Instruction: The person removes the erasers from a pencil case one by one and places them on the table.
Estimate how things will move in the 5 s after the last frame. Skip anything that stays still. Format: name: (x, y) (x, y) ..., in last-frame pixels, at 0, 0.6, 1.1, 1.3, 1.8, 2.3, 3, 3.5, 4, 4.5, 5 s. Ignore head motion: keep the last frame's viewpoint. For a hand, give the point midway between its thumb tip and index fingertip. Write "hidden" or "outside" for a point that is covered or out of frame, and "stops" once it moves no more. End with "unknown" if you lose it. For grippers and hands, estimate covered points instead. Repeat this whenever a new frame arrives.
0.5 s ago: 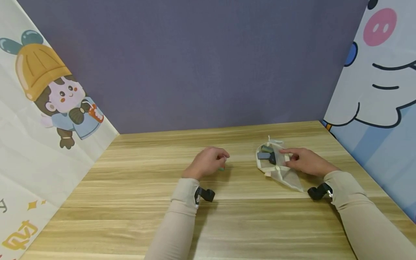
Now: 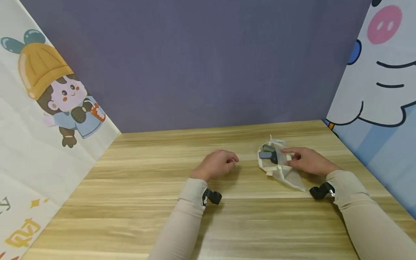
left hand: (239, 163) (245, 165) (251, 164) (253, 164) (260, 164) (265, 163) (266, 164) (273, 163) (274, 164) (274, 162) (273, 160)

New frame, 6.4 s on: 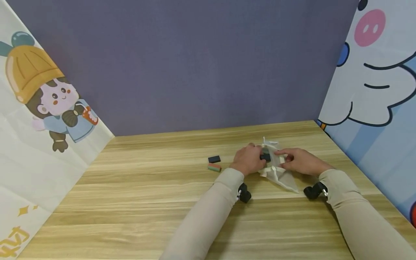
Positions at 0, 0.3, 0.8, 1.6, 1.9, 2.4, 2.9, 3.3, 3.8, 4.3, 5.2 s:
black eraser: (265, 157) (264, 157) (264, 159) (265, 159) (265, 159) (263, 156) (262, 154) (260, 153) (260, 153) (258, 153) (254, 156)

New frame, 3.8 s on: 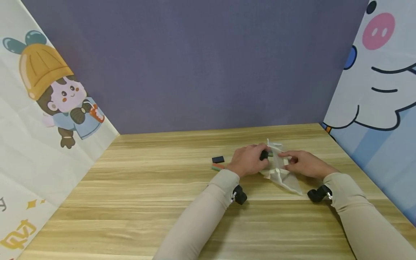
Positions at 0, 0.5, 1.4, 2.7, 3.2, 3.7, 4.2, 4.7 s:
black eraser: (264, 155) (262, 154) (258, 157) (244, 164) (239, 164) (234, 165) (228, 165) (219, 163)
left hand: (272, 155) (269, 156) (266, 158) (250, 165) (244, 166) (239, 167) (233, 167) (224, 165)

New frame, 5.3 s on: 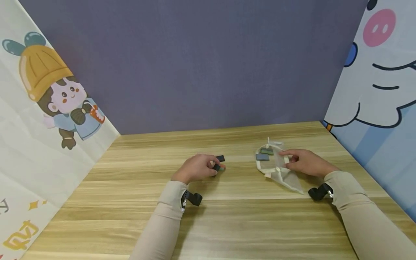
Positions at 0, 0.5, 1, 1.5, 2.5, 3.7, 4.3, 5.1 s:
black eraser: (216, 167) (215, 169) (214, 171) (214, 172) (213, 176) stops
left hand: (221, 170) (221, 172) (219, 173) (220, 173) (221, 164) (234, 164) (241, 166) (250, 168)

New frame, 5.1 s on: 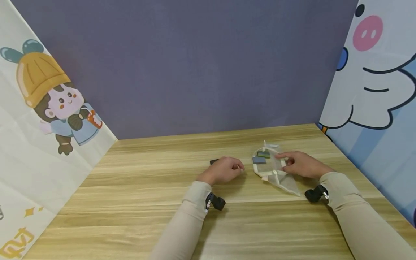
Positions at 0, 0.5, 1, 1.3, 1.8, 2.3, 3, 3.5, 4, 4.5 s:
left hand: (246, 171) (250, 171) (254, 171) (255, 170) (260, 165) stops

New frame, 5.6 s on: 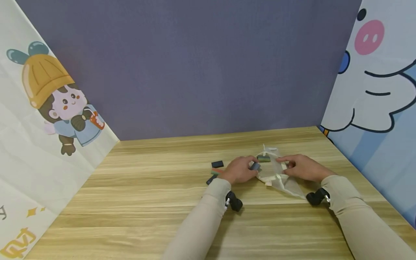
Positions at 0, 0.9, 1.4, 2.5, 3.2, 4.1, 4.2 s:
blue-gray eraser: (255, 166) (256, 166) (255, 166) (251, 167) (249, 168) (236, 170) (235, 170)
left hand: (262, 168) (263, 168) (263, 169) (258, 171) (255, 171) (243, 173) (241, 173)

